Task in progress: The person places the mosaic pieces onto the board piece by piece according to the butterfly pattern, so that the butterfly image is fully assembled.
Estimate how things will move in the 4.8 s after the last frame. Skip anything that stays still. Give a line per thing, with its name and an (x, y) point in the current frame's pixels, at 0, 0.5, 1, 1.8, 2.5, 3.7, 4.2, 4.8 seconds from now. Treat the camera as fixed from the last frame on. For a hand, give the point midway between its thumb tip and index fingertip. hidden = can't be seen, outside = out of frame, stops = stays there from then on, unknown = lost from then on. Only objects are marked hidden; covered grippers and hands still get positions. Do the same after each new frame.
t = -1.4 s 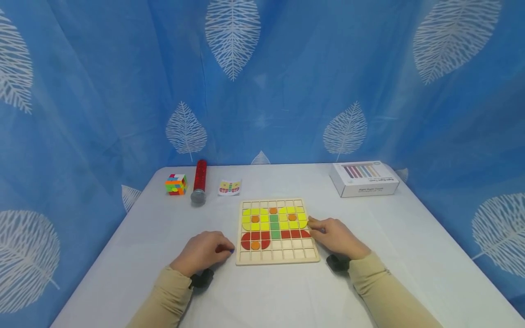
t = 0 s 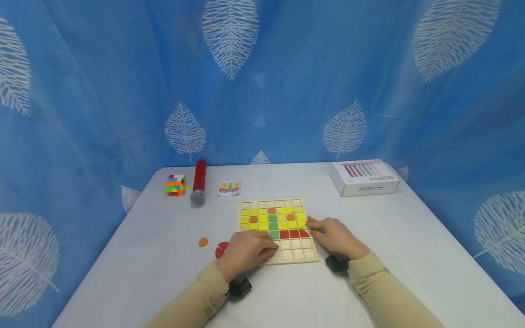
red quarter-circle mosaic piece: (223, 245) (223, 245) (224, 245) (225, 245) (229, 236) (287, 244) stops
left hand: (279, 253) (279, 256) (252, 236) (222, 246) (233, 242) (290, 258) (255, 233) (210, 243)

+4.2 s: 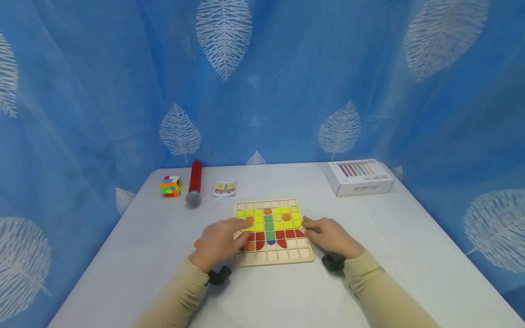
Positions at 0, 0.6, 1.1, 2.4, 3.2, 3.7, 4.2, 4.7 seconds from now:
orange round mosaic piece: (198, 243) (202, 241) (277, 245) (292, 243) stops
red quarter-circle mosaic piece: (215, 254) (215, 254) (215, 254) (215, 254) (221, 253) (231, 243) (295, 246) (302, 242)
left hand: (250, 234) (205, 244) (279, 245) (287, 237) (222, 255) (237, 249) (297, 250) (306, 247)

